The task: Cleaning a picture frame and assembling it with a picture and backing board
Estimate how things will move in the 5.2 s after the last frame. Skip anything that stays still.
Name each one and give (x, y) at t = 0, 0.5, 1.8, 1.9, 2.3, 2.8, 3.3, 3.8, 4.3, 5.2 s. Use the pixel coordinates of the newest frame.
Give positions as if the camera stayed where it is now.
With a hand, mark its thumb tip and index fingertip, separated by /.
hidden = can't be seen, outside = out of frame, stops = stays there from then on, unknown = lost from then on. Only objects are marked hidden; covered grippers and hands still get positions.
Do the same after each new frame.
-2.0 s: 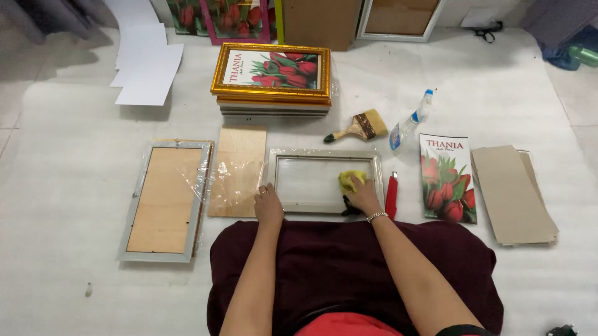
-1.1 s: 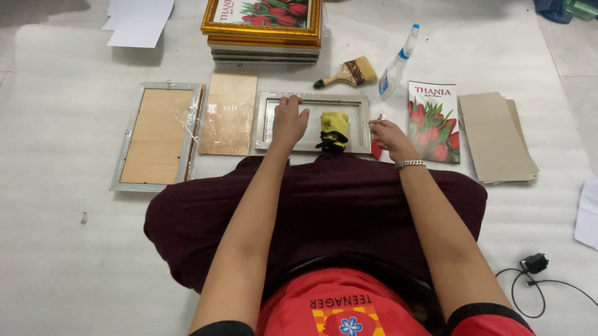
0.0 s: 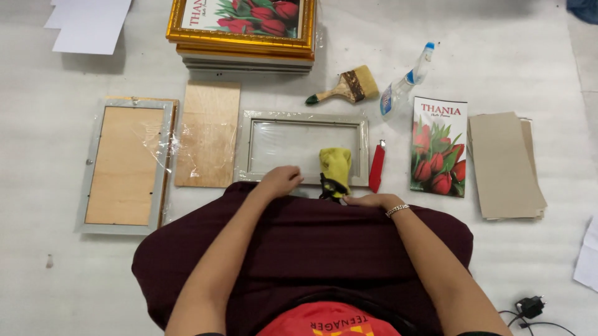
yellow cleaning cloth with black trim: (335, 170) (335, 170) (337, 152) (338, 151) (343, 123) (323, 135) (310, 150) (303, 122) (287, 139) (272, 146)
left hand: (300, 179)/(296, 179) (261, 198)/(245, 206) (344, 169)/(348, 157) (341, 161)/(345, 154) (355, 127)/(361, 120) (326, 142)/(337, 137) (308, 159)/(321, 153) (304, 130)/(316, 120) (288, 146)/(294, 136) (270, 150)/(271, 143)
right hand: (343, 198)/(356, 202) (359, 205)/(363, 207) (371, 146)/(367, 137) (371, 146)/(367, 137) (372, 149)/(367, 137) stops

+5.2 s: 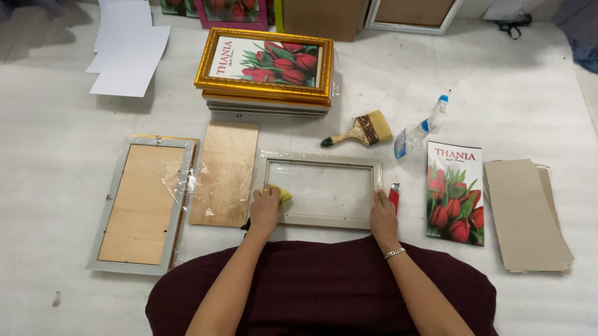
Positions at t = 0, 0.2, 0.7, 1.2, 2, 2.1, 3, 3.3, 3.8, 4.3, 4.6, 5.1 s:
yellow cleaning cloth with black trim: (276, 199) (282, 174) (277, 207) (283, 165) (279, 214) (282, 206) (280, 211) (291, 184) (297, 187) (318, 179) (324, 176) (335, 201)
left hand: (273, 202)/(275, 195) (279, 175)/(280, 168) (274, 215)/(277, 204) (281, 169)/(281, 161) (278, 214)/(272, 202) (279, 203)/(278, 196) (277, 214)/(278, 209) (289, 186)/(291, 179) (301, 200)/(309, 186) (317, 185)/(327, 179) (326, 181)/(333, 172) (335, 206)/(343, 197)

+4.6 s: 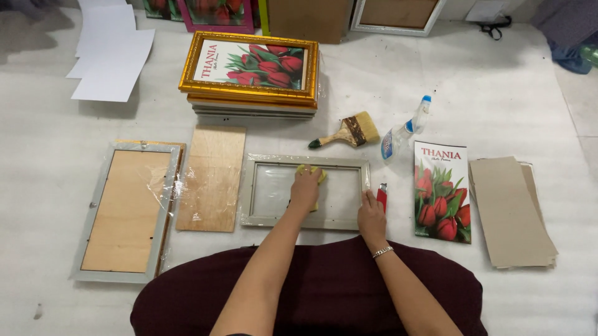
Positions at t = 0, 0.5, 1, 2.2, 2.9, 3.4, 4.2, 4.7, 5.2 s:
yellow cleaning cloth with black trim: (311, 178) (322, 203) (336, 195) (341, 224) (349, 186) (346, 197) (297, 176) (276, 178) (313, 182)
left hand: (313, 183)/(320, 174) (323, 208)/(330, 198) (338, 198)/(345, 192) (343, 215)/(348, 212) (351, 190)/(357, 184) (349, 198)/(355, 192) (297, 184)/(305, 173) (277, 185)/(283, 175) (317, 191)/(321, 178)

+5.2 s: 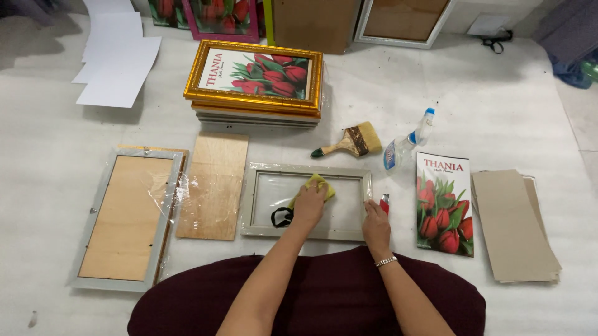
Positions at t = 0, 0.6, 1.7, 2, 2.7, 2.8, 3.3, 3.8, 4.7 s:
yellow cleaning cloth with black trim: (316, 190) (295, 189) (289, 189) (347, 202) (300, 205) (327, 208) (292, 209) (321, 219) (278, 212)
left hand: (319, 199)/(324, 186) (303, 194)/(297, 182) (296, 196)/(300, 186) (354, 213)/(363, 204) (305, 203)/(308, 198) (334, 209)/(337, 206) (296, 206)/(301, 207) (324, 214)/(328, 214) (284, 207)/(278, 194)

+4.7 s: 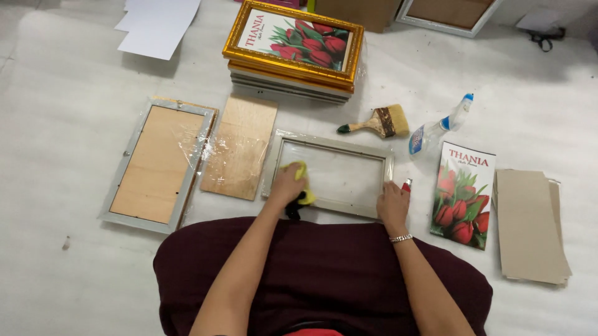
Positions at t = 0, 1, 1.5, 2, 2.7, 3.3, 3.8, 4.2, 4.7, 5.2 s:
yellow cleaning cloth with black trim: (299, 183) (275, 148) (301, 146) (323, 174) (349, 188) (355, 198) (357, 160) (355, 199) (350, 159) (305, 172)
left hand: (306, 179)/(300, 166) (262, 186)/(264, 168) stops
right hand: (383, 195)/(383, 185) (287, 161)/(281, 153) (311, 160)/(309, 148) (335, 192)/(334, 184) (365, 201)/(357, 191) (364, 206)/(363, 196) (366, 165)/(370, 159) (366, 207)/(365, 200) (362, 164)/(363, 156) (318, 188)/(310, 183)

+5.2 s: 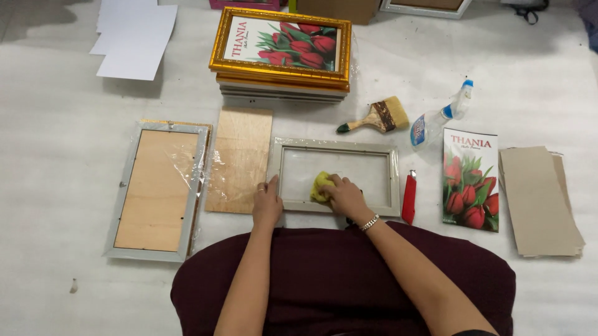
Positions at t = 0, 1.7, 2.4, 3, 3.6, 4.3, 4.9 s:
yellow cleaning cloth with black trim: (324, 188) (328, 108) (328, 108) (328, 108) (328, 108) (322, 160) (296, 166)
left hand: (277, 200)/(276, 179) (322, 154)/(309, 138) (307, 140)/(297, 125) (313, 167)/(299, 143) (307, 163)/(298, 149) (281, 203)/(276, 186) (283, 209)/(275, 185)

